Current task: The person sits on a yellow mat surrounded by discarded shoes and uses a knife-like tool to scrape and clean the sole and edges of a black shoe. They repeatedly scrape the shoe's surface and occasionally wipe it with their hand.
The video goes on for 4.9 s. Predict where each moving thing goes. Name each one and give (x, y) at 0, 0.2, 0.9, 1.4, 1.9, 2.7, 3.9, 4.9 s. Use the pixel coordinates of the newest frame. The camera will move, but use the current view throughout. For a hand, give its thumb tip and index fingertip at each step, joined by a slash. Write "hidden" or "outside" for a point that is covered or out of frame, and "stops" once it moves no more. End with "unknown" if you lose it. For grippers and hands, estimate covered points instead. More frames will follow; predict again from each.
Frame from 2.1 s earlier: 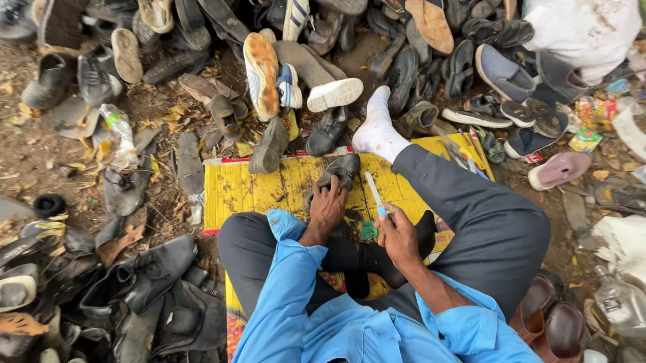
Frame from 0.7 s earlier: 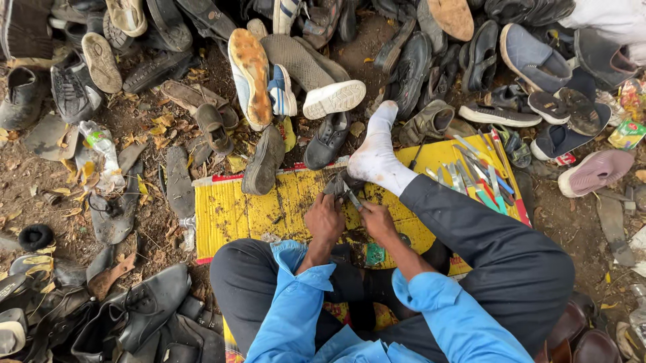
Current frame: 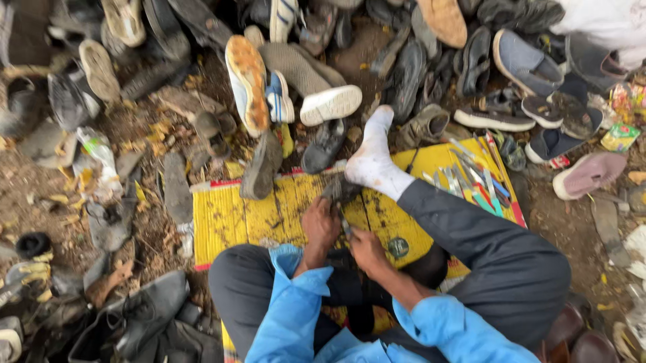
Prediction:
blue-handled knife: (347, 229) (343, 222) (340, 214) (339, 230) (334, 252) (396, 272) (372, 273) (383, 250)
worn black shoe with dark sole: (339, 192) (340, 196) (339, 192) (341, 190) (340, 193) (369, 214) (377, 206) (352, 212)
left hand: (339, 207)/(333, 207) (338, 207)/(333, 206) (332, 205)/(326, 207) (333, 203)/(326, 205) (331, 204)/(328, 206) (406, 244)/(397, 243) (387, 217)/(387, 220) (373, 246)/(376, 241)
right hand: (350, 235)/(345, 229) (346, 227)/(342, 220) (341, 223)/(341, 224) (341, 245)/(338, 238) (340, 270)/(338, 261) (390, 271)/(392, 264) (368, 276)/(368, 270) (386, 262)/(382, 257)

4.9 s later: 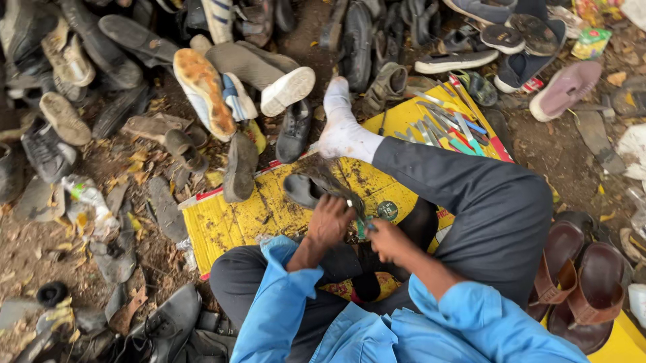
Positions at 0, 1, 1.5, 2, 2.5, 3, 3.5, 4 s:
blue-handled knife: (363, 220) (337, 187) (332, 215) (328, 203) (332, 192) (327, 190) (322, 187) (331, 206)
worn black shoe with dark sole: (321, 191) (302, 179) (300, 181) (304, 174) (309, 183) stops
left hand: (349, 218)/(351, 212) (330, 176)/(322, 171) (313, 169)/(311, 168) (317, 187)/(309, 174) (323, 190)/(319, 185) (323, 188)/(319, 187) (321, 188)/(317, 187) (316, 186)/(311, 185)
right hand: (368, 230)/(364, 226) (339, 197)/(340, 201) (333, 218)/(334, 212) (336, 221)/(335, 208) (341, 207)/(339, 196) (337, 205)/(337, 196) (336, 206)/(334, 195) (329, 211)/(330, 218)

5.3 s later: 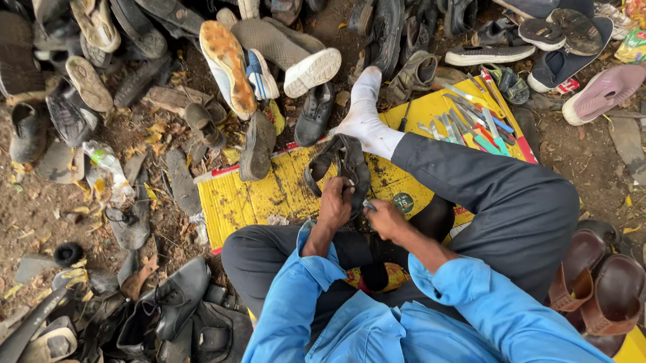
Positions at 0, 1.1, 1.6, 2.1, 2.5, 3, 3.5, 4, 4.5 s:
blue-handled knife: (366, 205) (367, 246) (358, 234) (354, 190) (348, 191) (348, 201) (348, 205) (365, 224) (388, 186)
worn black shoe with dark sole: (341, 171) (350, 179) (351, 183) (356, 182) stops
black leather shoe upper: hidden hidden hidden (300, 192) (302, 193) (297, 207) (315, 232) (313, 245) (297, 193)
left hand: (351, 189)/(347, 184) (356, 187)/(354, 186) (339, 187)/(348, 180) (336, 206)/(327, 205) (334, 208)/(325, 208) (330, 215)/(322, 216) (338, 236)/(334, 242) (337, 254)/(330, 263) (337, 201)/(332, 202)
right hand: (365, 210)/(365, 215) (361, 251)/(358, 248) (352, 245)/(351, 240) (364, 201)/(360, 189) (362, 203)/(354, 195) (367, 209)/(357, 201) (372, 212)/(360, 207) (376, 225)/(363, 223) (392, 202)/(398, 194)

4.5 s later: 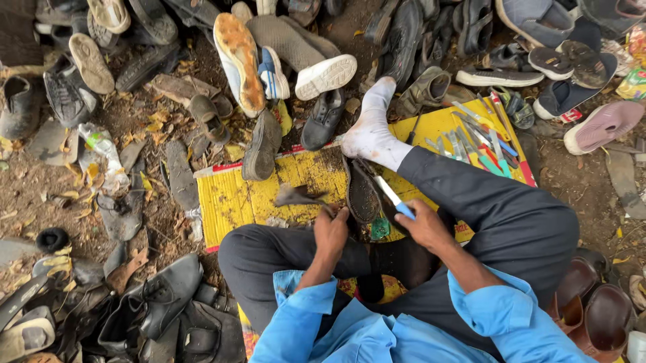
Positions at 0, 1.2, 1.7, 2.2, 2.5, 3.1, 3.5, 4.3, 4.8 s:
blue-handled knife: (395, 199) (387, 189) (388, 189) (385, 187) (379, 187) (377, 188) (378, 191) (367, 194) (355, 176)
worn black shoe with dark sole: (363, 190) (363, 190) (369, 192) outside hidden hidden hidden hidden hidden
dusty gray-brown shoe: (261, 145) (261, 145) (261, 145) (261, 145) (267, 142) (313, 171) (338, 191) (333, 166) (337, 163)
left hand: (343, 208)/(337, 209) (145, 305)/(144, 290) (352, 198)/(349, 199) (65, 172)/(67, 176) (258, 169)/(238, 167) (324, 199)/(308, 191) (335, 204)/(328, 207) (335, 176)/(333, 182) (343, 183)/(337, 183)
right hand: (397, 215)/(403, 207) (384, 208)/(392, 207) (383, 208)/(392, 205) (380, 204)/(388, 201) (379, 207)/(387, 202) (379, 206)/(386, 201) (379, 208)/(383, 206) (372, 209)/(377, 206) (357, 183)/(361, 184)

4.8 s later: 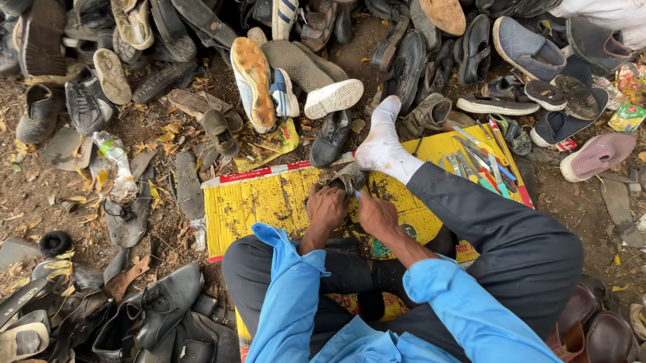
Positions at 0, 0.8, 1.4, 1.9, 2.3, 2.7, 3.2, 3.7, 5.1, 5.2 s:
blue-handled knife: (358, 195) (359, 210) (350, 201) (345, 210) (344, 215) (343, 217) (340, 212) (337, 231) (374, 242) (369, 231)
dusty gray-brown shoe: (343, 182) (344, 181) (344, 180) (347, 184) (348, 185) (345, 182) (346, 183) (343, 183) (359, 193) (359, 193)
left hand: (347, 201)/(341, 201) (347, 200)/(335, 202) (343, 198)/(334, 197) (345, 196)/(332, 199) (344, 197)/(333, 196) (342, 194)/(330, 197) (341, 196)/(330, 198) (338, 192)/(328, 193) (371, 212)/(361, 213) (373, 212)/(363, 212)
right hand: (361, 202)/(364, 203) (362, 222)/(365, 215) (354, 209)/(352, 213) (348, 215)/(352, 224) (346, 222)/(346, 230) (342, 217)/(343, 226) (341, 219)/(342, 227) (336, 235)/(339, 234) (375, 246)/(376, 247) (369, 239)/(371, 240)

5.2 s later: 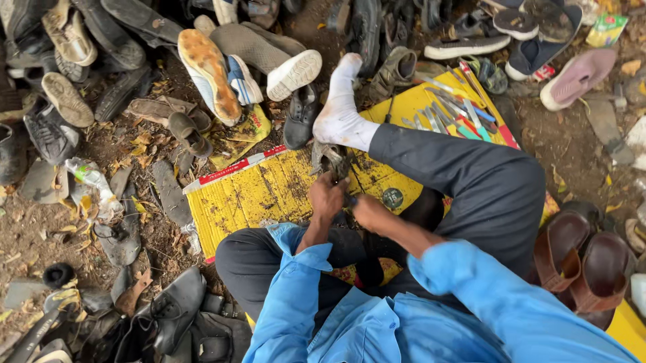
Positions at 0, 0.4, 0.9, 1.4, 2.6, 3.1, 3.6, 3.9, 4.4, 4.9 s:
blue-handled knife: (351, 201) (356, 216) (349, 214) (341, 212) hidden (421, 141) (395, 198) (390, 186) (377, 188) (379, 187)
dusty gray-brown shoe: (329, 164) (332, 167) (336, 172) (337, 174) (333, 175) (346, 171) (333, 168) (332, 163) (323, 169) (323, 164)
left hand: (348, 180)/(339, 183) (348, 177)/(342, 185) (342, 172)/(342, 168) (330, 168)/(330, 170) (312, 206)/(318, 199) (336, 201)/(339, 185) (356, 186)/(358, 178) (366, 179)/(362, 163) (353, 174)/(355, 168) (359, 172)/(354, 165)
right hand: (352, 208)/(355, 209) (355, 221)/(359, 218) (343, 212)/(346, 218) (335, 226)/(335, 231) (218, 312)/(196, 287) (421, 177)/(416, 174) (390, 201)/(390, 187) (392, 196)/(391, 186) (380, 194)/(379, 190) (381, 199)/(383, 193)

